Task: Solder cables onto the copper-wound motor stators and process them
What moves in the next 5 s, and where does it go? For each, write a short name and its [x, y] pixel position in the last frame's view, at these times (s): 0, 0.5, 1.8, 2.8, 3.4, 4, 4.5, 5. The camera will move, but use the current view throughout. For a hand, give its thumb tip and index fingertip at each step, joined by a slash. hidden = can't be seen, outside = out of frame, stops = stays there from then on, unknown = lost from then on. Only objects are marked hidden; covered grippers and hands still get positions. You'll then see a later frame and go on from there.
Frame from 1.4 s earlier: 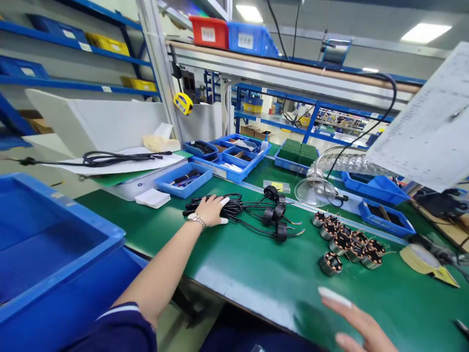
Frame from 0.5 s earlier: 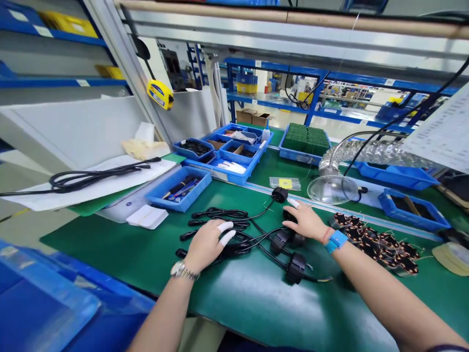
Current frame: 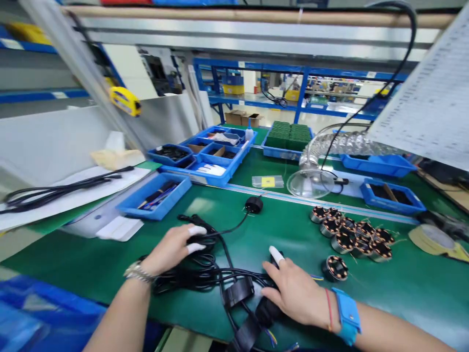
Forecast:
bunch of black cables with round motor caps: [216, 284] [238, 268] stops
single black cable with round motor cap: [209, 236] [209, 210] [213, 218] stops
copper-wound motor stator: [335, 268] [335, 268] [335, 268] [340, 262] [367, 295] [365, 295] [364, 294] [361, 292]
left hand: [203, 243]/[205, 234] [236, 211]/[239, 199] [336, 283]/[356, 250] [338, 262]/[334, 262] [375, 279]/[368, 280] [380, 289]/[367, 286] [361, 299]/[359, 293] [381, 297]/[374, 295]
right hand: [263, 293]/[263, 267] [317, 314]/[304, 289] [374, 261]/[381, 228] [354, 276]/[344, 270] [370, 311]/[372, 282] [370, 312]/[372, 285] [368, 310]/[372, 284] [366, 308]/[370, 286]

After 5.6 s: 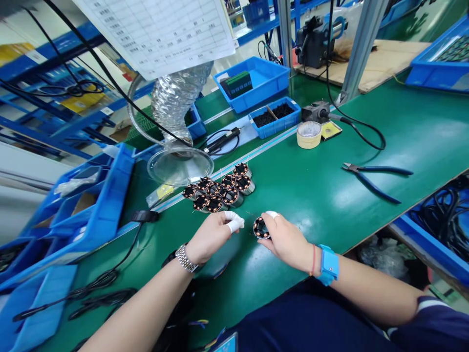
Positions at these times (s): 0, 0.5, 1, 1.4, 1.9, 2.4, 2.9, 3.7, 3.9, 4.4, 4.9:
copper-wound motor stator: [262, 228] [269, 217] [284, 146] stops
copper-wound motor stator: [232, 197] [232, 197] [234, 201] [243, 215] stops
blue divided tray of black sleeves: [274, 116] [274, 116] [274, 116] [274, 116] [273, 115] [270, 121] [264, 106] [303, 205] [306, 209] [302, 229] [341, 216]
left hand: [245, 222]/[241, 230] [235, 215]/[235, 212] [233, 212]/[232, 203] [237, 221]/[244, 213] [240, 219]/[244, 214] [241, 218]/[245, 213] [239, 220]/[243, 212] [239, 226]/[242, 217] stops
right hand: [261, 242]/[259, 220] [268, 227]/[264, 208] [284, 150]/[284, 137] [304, 138]/[297, 128] [279, 117]/[279, 116] [277, 124]/[277, 123] [272, 113]/[273, 112] [323, 226]/[323, 224] [308, 238]/[314, 235] [336, 216]/[328, 201] [379, 238]/[369, 212]

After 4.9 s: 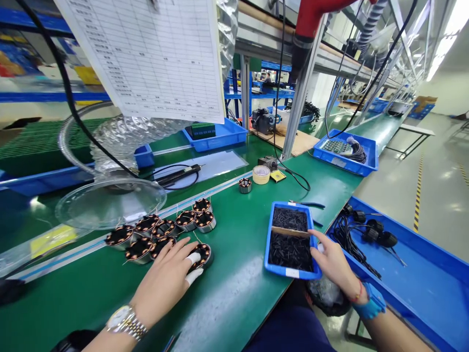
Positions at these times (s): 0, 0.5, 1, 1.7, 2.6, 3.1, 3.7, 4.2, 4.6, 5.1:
copper-wound motor stator: [201, 257] [205, 260] [215, 268] [218, 271] stops
blue divided tray of black sleeves: [291, 239] [300, 210] [303, 204] stops
left hand: [200, 269]/[201, 259] [209, 271]/[204, 262] [215, 283]/[214, 262] [225, 303]/[218, 257] [219, 282]/[217, 263] stops
right hand: [315, 249]/[307, 232] [317, 219]/[319, 208] [296, 214]/[295, 214] [297, 208]/[294, 206] [239, 268]/[230, 269] [236, 269]/[224, 253] [236, 268]/[227, 266] [229, 257]/[230, 260] [230, 258]/[231, 259] [227, 260]/[229, 257]

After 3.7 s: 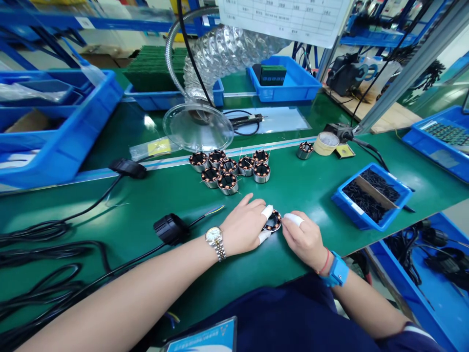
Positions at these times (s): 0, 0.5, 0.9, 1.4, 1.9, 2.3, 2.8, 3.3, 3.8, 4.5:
left hand: [272, 231]/[273, 217] [271, 231]/[272, 216] [272, 230]/[272, 213] [269, 231]/[273, 215] [264, 236]/[270, 202] [252, 214]/[252, 212] [252, 214]/[255, 210] [249, 216]/[247, 209] [249, 212]/[250, 208] [260, 221]/[255, 219]
right hand: [286, 227]/[278, 222] [282, 215]/[281, 218] [284, 216]/[282, 217] [281, 218]/[281, 215] [284, 219]/[286, 211] [270, 240]/[274, 209] [269, 235]/[271, 215] stops

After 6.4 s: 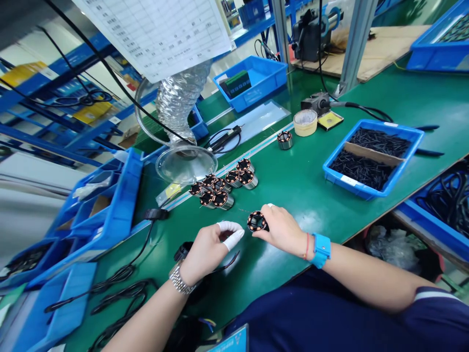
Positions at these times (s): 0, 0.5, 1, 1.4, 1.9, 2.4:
copper-wound motor stator: [257, 222] [257, 222] [257, 222] [257, 223] [257, 223] [284, 152]
left hand: [243, 232]/[242, 235] [234, 231]/[235, 217] [234, 223]/[237, 222] [232, 217]/[233, 211] [245, 206]/[247, 206] [240, 190]/[241, 177]
right hand: [254, 235]/[262, 220] [254, 236]/[262, 220] [254, 236]/[262, 220] [254, 235]/[262, 220] [255, 234]/[262, 218] [281, 157]/[290, 149]

